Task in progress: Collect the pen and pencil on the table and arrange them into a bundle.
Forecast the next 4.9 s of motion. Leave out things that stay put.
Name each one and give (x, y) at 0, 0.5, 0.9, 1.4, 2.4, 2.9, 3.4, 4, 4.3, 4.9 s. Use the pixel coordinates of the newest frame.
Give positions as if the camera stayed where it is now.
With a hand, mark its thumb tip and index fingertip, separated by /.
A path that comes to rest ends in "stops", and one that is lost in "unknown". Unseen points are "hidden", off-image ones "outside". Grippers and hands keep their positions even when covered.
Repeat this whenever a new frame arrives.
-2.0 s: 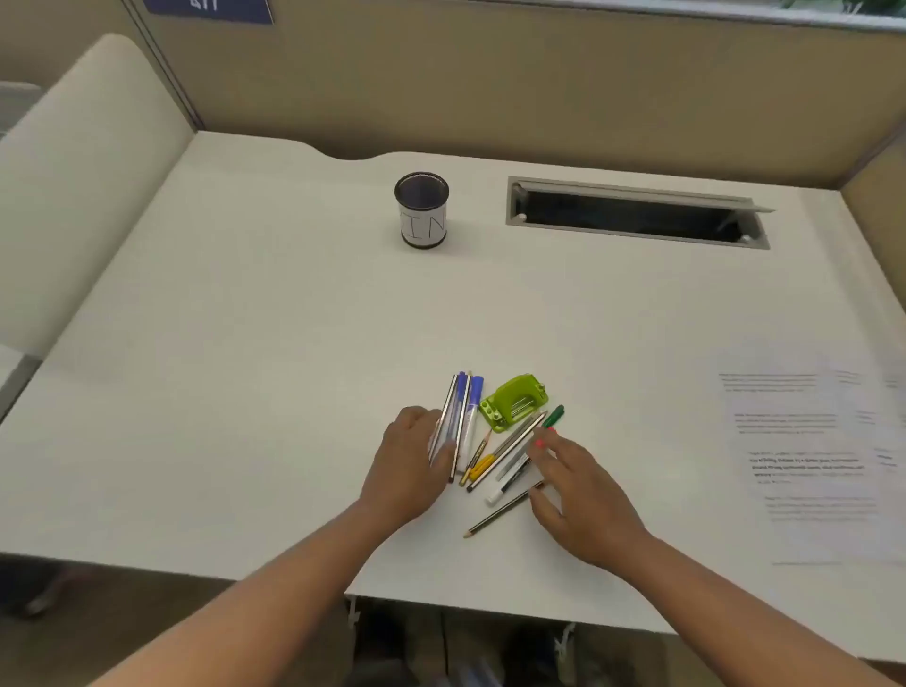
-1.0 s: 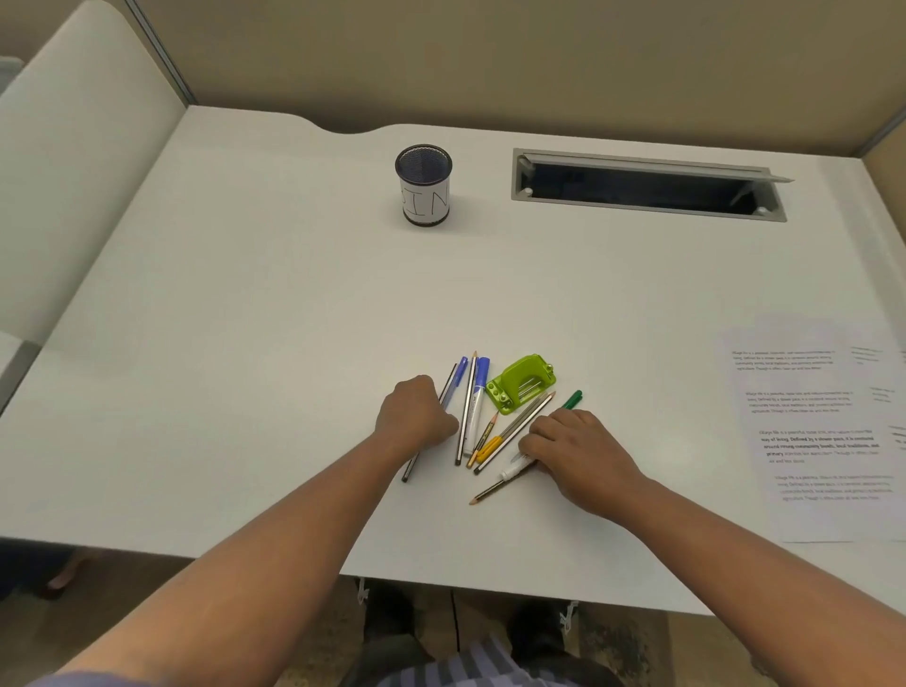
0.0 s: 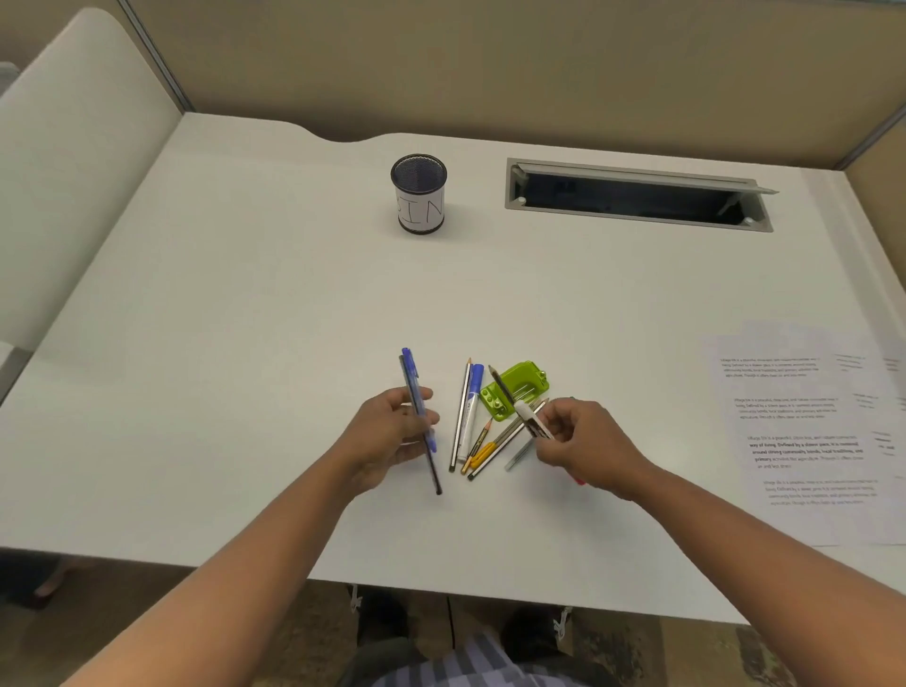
bundle of pens and pencils: (473, 425) (487, 425) (475, 429) (449, 438) (431, 451) (435, 454) (436, 452) (468, 452) (452, 453) (409, 438)
left hand: (430, 421)/(432, 399) (488, 412)/(497, 404) (480, 415)/(490, 394) (463, 407)/(461, 415) (445, 419)/(444, 426) (449, 423)/(448, 427) (452, 424)/(454, 429) (441, 387)/(500, 412) (429, 386)/(485, 411) (435, 422)/(430, 416)
right hand: (541, 449)/(540, 442) (490, 440)/(498, 430) (477, 413)/(496, 404) (521, 416)/(521, 422) (556, 429)/(578, 430) (556, 444)/(578, 441) (567, 446)/(581, 444) (459, 420)/(470, 422) (437, 435)/(448, 421) (474, 436)/(495, 452)

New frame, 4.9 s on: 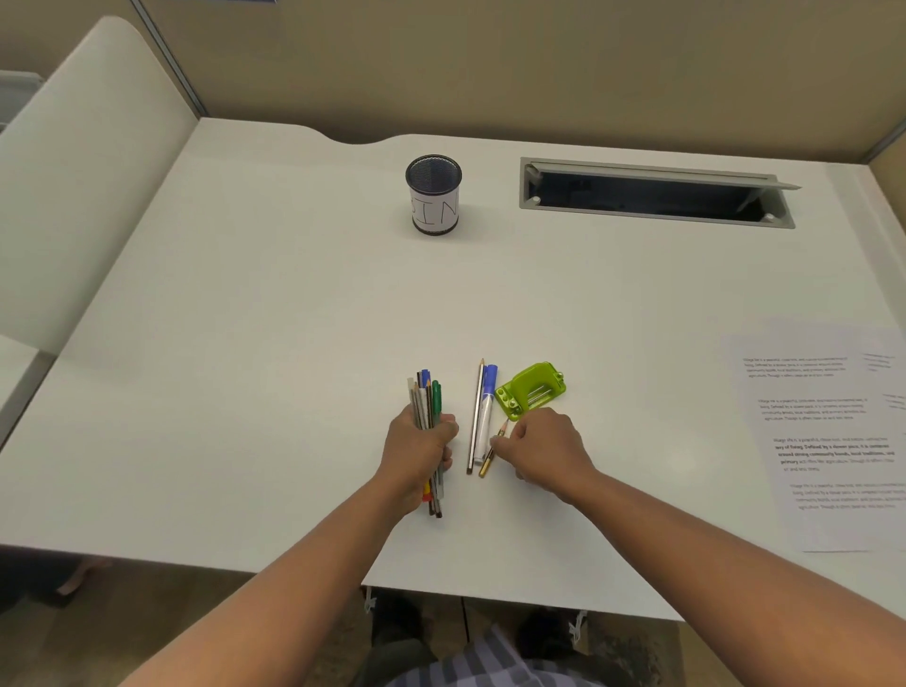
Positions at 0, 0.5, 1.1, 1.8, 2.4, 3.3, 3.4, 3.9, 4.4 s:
bundle of pens and pencils: (428, 441) (445, 454) (441, 451) (440, 434) (414, 408) (231, 378) (211, 373) (168, 367) (168, 372)
left hand: (453, 424)/(448, 418) (460, 446)/(454, 438) (464, 438)/(462, 433) (393, 375)/(453, 409) (434, 371)/(426, 379) (248, 377)/(231, 370) (225, 366)/(207, 360) (201, 346)/(169, 346) (197, 367)/(141, 348)
right hand: (493, 438)/(515, 455) (469, 438)/(484, 439) (459, 434)/(467, 435) (444, 446)/(438, 440) (480, 387)/(460, 399) (243, 382)/(203, 340) (221, 367)/(187, 342) (190, 337)/(172, 328) (214, 356)/(192, 343)

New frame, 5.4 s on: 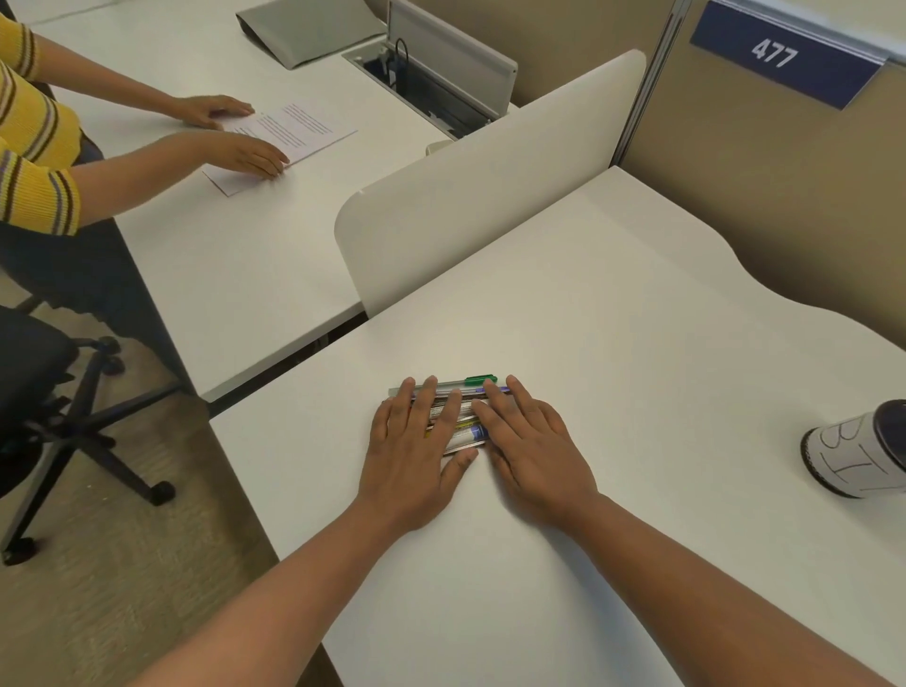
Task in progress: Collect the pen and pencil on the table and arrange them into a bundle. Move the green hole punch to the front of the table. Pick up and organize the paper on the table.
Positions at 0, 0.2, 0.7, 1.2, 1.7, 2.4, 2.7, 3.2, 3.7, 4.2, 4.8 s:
bundle of pens and pencils: (450, 414) (453, 412) (454, 413) (469, 408) (432, 393) stops
left hand: (468, 446)/(450, 397) (471, 443)/(449, 395) (478, 447)/(453, 393) (496, 460)/(469, 394) (735, 682)/(699, 562) outside outside outside outside outside outside
right hand: (494, 439)/(482, 401) (496, 437)/(482, 401) (494, 438)/(483, 400) (510, 448)/(509, 397) (743, 655)/(750, 584) outside outside outside outside outside outside

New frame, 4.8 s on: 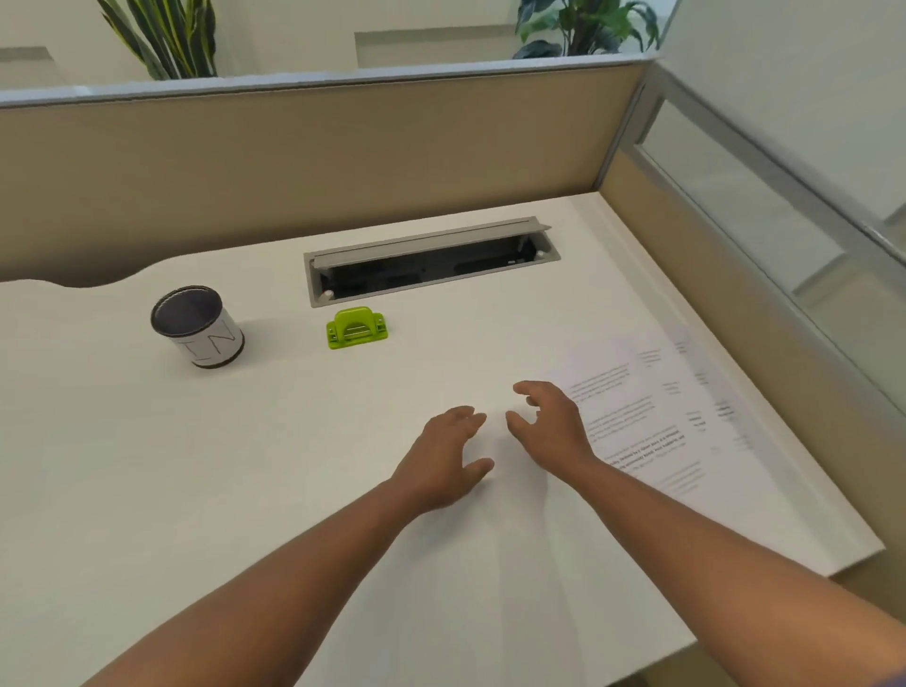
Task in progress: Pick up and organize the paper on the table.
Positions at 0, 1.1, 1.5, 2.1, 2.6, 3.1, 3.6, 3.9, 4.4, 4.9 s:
stack of printed paper sheets: (648, 421) (522, 445) (427, 459) (392, 472) (391, 468) (390, 452) (350, 396) (352, 376) (366, 367) (376, 397)
left hand: (498, 462)/(487, 414) (532, 496)/(504, 454) (390, 541)/(364, 489) (319, 564)/(293, 507) (322, 563)/(294, 510) (315, 535)/(253, 494) (212, 474)/(223, 443) (215, 459)/(215, 433) (238, 456)/(236, 427) (257, 486)/(260, 445)
right hand: (518, 417)/(524, 390) (591, 468)/(637, 427) (468, 501)/(505, 451) (411, 498)/(451, 470) (407, 475)/(427, 453) (424, 494)/(413, 471) (389, 452)/(380, 422) (379, 413)/(382, 381) (392, 413)/(389, 387) (395, 448)/(374, 424)

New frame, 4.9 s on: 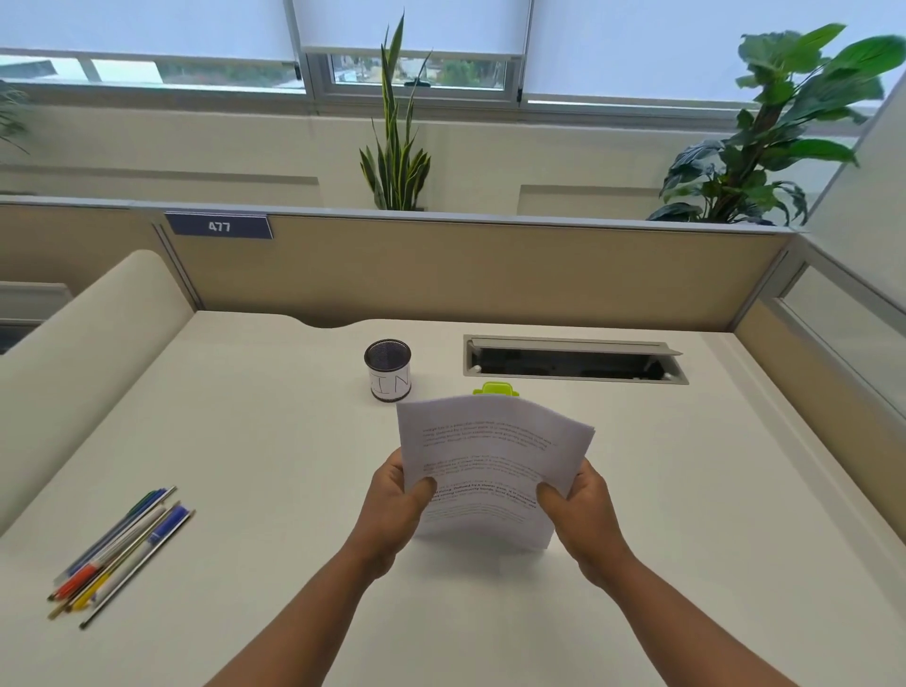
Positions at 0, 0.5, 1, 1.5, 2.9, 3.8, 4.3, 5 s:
stack of printed paper sheets: (488, 469) (491, 471) (489, 476) (492, 479) (469, 453) (482, 460) (476, 469) (485, 473)
left hand: (429, 484)/(443, 451) (423, 471)/(450, 455) (433, 484)/(448, 472) (435, 497)/(447, 488) (417, 477)/(426, 474) (400, 471)/(327, 452) (402, 481)/(402, 463) (419, 518)/(430, 506)
right hand: (538, 485)/(532, 458) (540, 486)/(523, 476) (534, 502)/(517, 488) (538, 525)/(517, 511) (538, 522)/(535, 511) (567, 488)/(556, 474) (560, 499)/(550, 492) (556, 538)/(545, 532)

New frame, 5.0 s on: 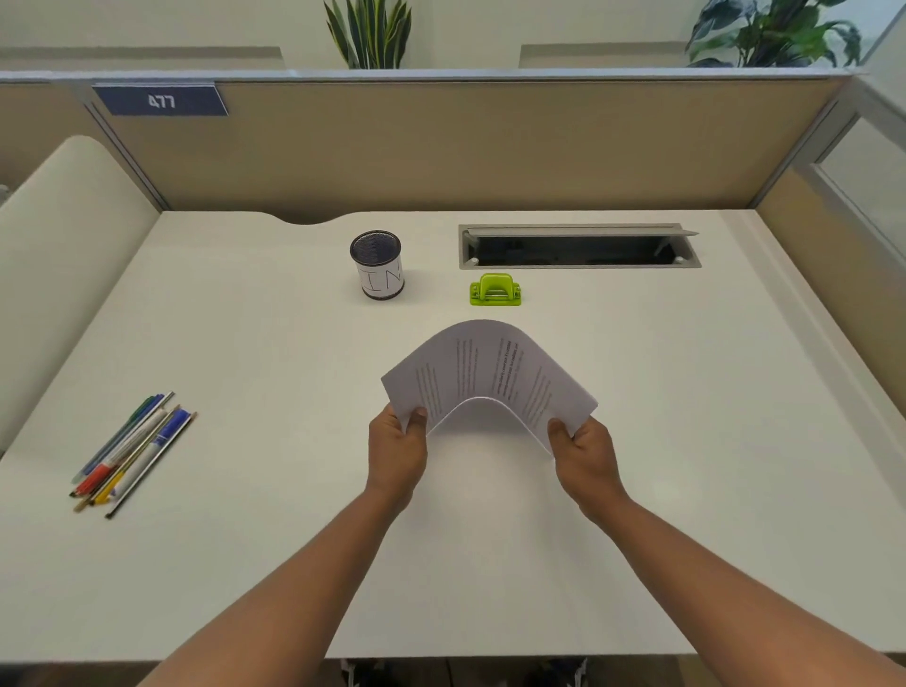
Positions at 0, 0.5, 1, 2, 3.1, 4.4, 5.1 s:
stack of printed paper sheets: (484, 363) (486, 367) (488, 360) (510, 341) (495, 357) (480, 346) (480, 351)
left hand: (418, 409)/(428, 396) (413, 410)/(429, 402) (410, 406)/(427, 399) (453, 409)/(385, 389) (437, 382)/(455, 370) (418, 387)/(382, 378) (396, 376)/(400, 360)
right hand: (556, 421)/(545, 416) (558, 426)/(550, 427) (564, 419)/(552, 408) (542, 369)/(539, 349) (538, 398)/(521, 391) (541, 383)/(538, 362) (556, 382)/(551, 372)

